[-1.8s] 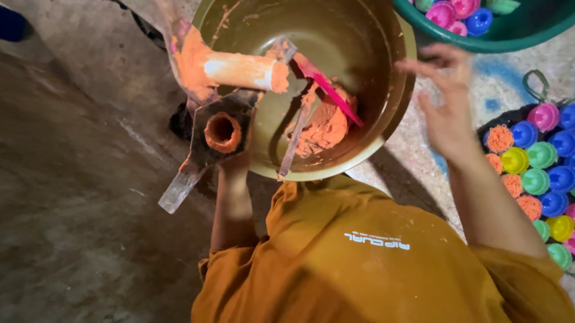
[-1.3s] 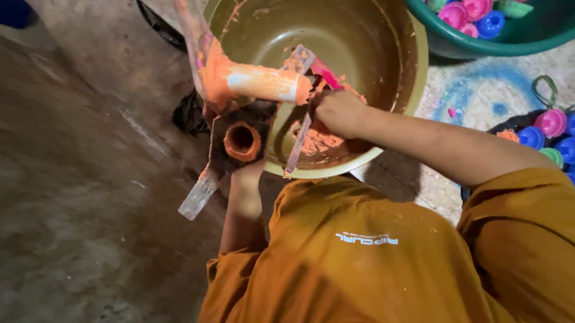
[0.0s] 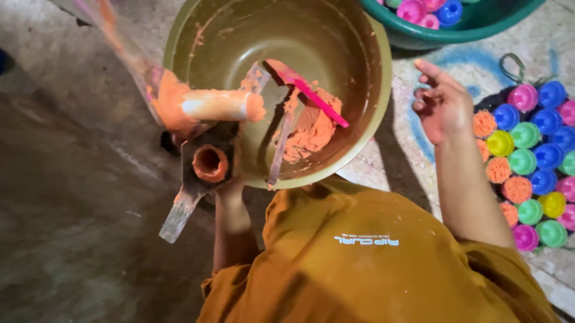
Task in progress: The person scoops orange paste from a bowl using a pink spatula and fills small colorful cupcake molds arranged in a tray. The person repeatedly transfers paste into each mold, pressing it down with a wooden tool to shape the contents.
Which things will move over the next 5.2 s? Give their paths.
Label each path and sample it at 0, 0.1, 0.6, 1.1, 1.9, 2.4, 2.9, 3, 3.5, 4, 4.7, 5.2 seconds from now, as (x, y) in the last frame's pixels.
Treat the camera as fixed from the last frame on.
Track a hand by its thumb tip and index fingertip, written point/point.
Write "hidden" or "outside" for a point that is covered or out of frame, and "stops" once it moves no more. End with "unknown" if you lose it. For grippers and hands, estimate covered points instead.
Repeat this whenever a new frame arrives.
wooden lever press with brass barrel: (203, 142) (202, 138) (203, 138) (206, 139) (203, 147) (218, 150) (224, 147) (224, 150) (220, 146) (223, 149) (223, 138) (221, 110)
flat wooden stick: (284, 136) (284, 136) (284, 136) (284, 136) (286, 144) (344, 120) (312, 151) (317, 160) (328, 154) (352, 129) (331, 151) (362, 128)
pink plastic spatula: (310, 93) (310, 93) (310, 93) (302, 83) (361, 65) stops
left hand: (232, 142)/(220, 140) (231, 142)/(219, 140) (231, 142)/(218, 141) (232, 145)/(219, 144) (232, 145)/(219, 146) (233, 148)/(222, 152) (235, 146)/(226, 155) (233, 147)/(225, 156) (228, 149)/(221, 161) (227, 156)/(222, 169) (235, 140)/(223, 148) (232, 137)/(217, 122)
right hand: (427, 92)/(417, 66) (429, 88)/(421, 58) (440, 78)/(449, 43) (321, 105)/(324, 98) (285, 146)/(276, 138) (372, 118)/(364, 112) (329, 163)/(325, 159) (341, 162)/(331, 159) (333, 160)/(333, 160) (359, 141)/(363, 138) (338, 163)/(341, 161) (398, 149)/(374, 135)

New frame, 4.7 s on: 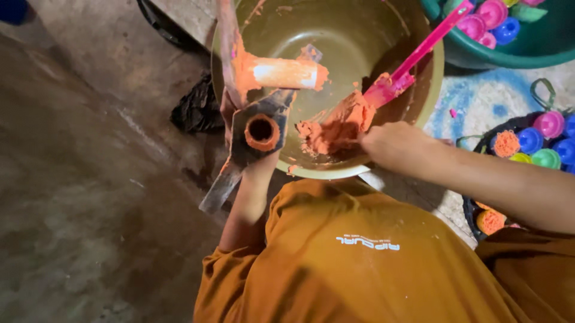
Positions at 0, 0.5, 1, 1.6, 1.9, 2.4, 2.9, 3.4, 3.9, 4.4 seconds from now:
wooden lever press with brass barrel: (258, 111) (265, 81) (309, 84) (276, 35) (286, 32) (301, 63) (218, 22) (471, 184) outside outside
flat wooden stick: (364, 140) (409, 113) (406, 120) (352, 70) (364, 92) (380, 97) (398, 126) (356, 78) stops
left hand: (269, 116)/(257, 122) (272, 110)/(258, 93) (315, 101)/(298, 60) (290, 60)/(257, 18) (302, 48)/outside (322, 75)/(276, 12) (248, 54)/(253, 36) (438, 209)/(455, 173) outside outside
right hand: (376, 149)/(378, 147) (459, 129)/(433, 115) (438, 142)/(411, 113) (390, 121)/(381, 88) (382, 119)/(371, 94) (397, 117)/(382, 98) (401, 133)/(384, 97) outside outside outside

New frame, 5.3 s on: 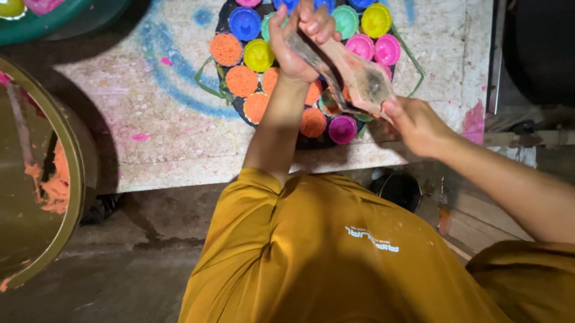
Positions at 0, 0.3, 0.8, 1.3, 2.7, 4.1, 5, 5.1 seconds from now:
wooden lever press with brass barrel: (356, 81) (359, 82) (361, 76) (367, 68) (345, 57) (393, 19) outside outside
left hand: (281, 9)/(302, 23) (286, 12)/(305, 24) (291, 0)/(311, 13) (297, 4)/(333, 11) outside/(290, 10) (307, 115)/(315, 65) outside outside
right hand: (387, 104)/(387, 126) (393, 100)/(395, 133) (395, 94)/(395, 124) (404, 92)/(397, 113) (377, 64)/(381, 84) (413, 68)/(393, 79) outside outside

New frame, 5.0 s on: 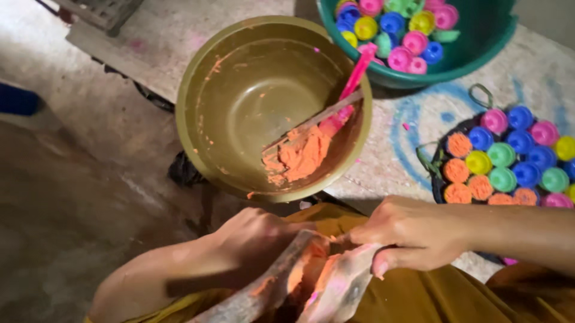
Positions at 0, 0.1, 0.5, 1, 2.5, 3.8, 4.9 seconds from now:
wooden lever press with brass barrel: (314, 278) (301, 256) (275, 154) (223, 166) (205, 126) (218, 91) (235, 127)
flat wooden stick: (313, 122) (313, 122) (317, 118) (323, 113) (355, 137) (298, 151) (353, 127)
left hand: (293, 268)/(321, 239) (279, 249)/(302, 219) (265, 176)/(262, 154) (250, 175)/(238, 165) (223, 148)/(214, 142) (235, 104)/(203, 78) (260, 145)/(254, 124)
right hand: (379, 272)/(387, 250) (375, 256)/(381, 240) (331, 104)/(319, 86) (325, 119)/(319, 113) (357, 148)/(344, 138) (306, 158)/(293, 140) (330, 143)/(318, 131)

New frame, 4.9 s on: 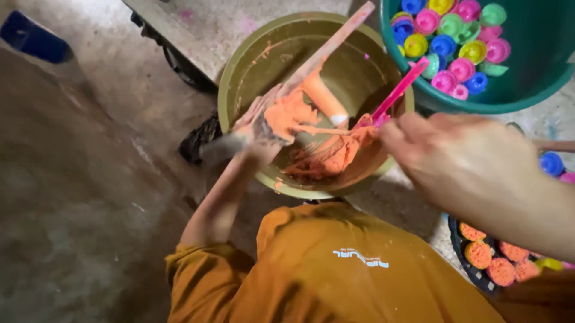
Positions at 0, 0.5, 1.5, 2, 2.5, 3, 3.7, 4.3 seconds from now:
wooden lever press with brass barrel: (283, 108) (264, 108) (296, 119) (302, 120) (303, 111) (279, 91) (277, 57) (467, 221)
flat wooden stick: (404, 136) (392, 125) (496, 108) (396, 144) (411, 135) (317, 96) (328, 134) (371, 119)
left hand: (303, 132)/(304, 109) (283, 134)/(277, 111) (297, 130)/(300, 114) (300, 136)/(300, 117) (305, 133)/(302, 111) (297, 106)/(285, 81) (289, 69)/(266, 37) (419, 231)/(431, 217)
right hand: (391, 147)/(380, 132) (413, 150)/(416, 146) (387, 150)/(370, 131) (343, 145)/(338, 132) (347, 144)/(340, 131) (344, 131)/(333, 99) (346, 147)/(340, 135) outside

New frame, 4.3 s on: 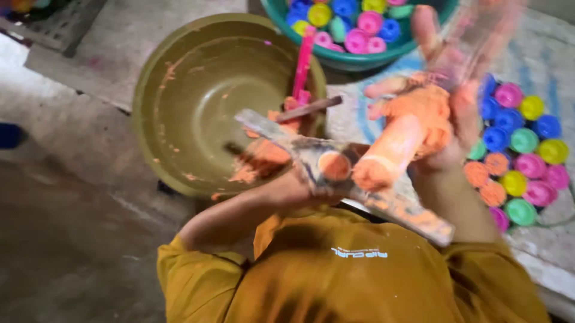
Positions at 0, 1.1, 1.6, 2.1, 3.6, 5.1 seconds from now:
wooden lever press with brass barrel: (364, 161) outside outside outside outside outside
left hand: (339, 186)/(349, 169) outside (549, 113)/(565, 116) (542, 104)/(558, 112) (505, 182)/(530, 160) (559, 108)/(565, 117)
right hand: (465, 97)/(478, 17) outside outside outside outside outside

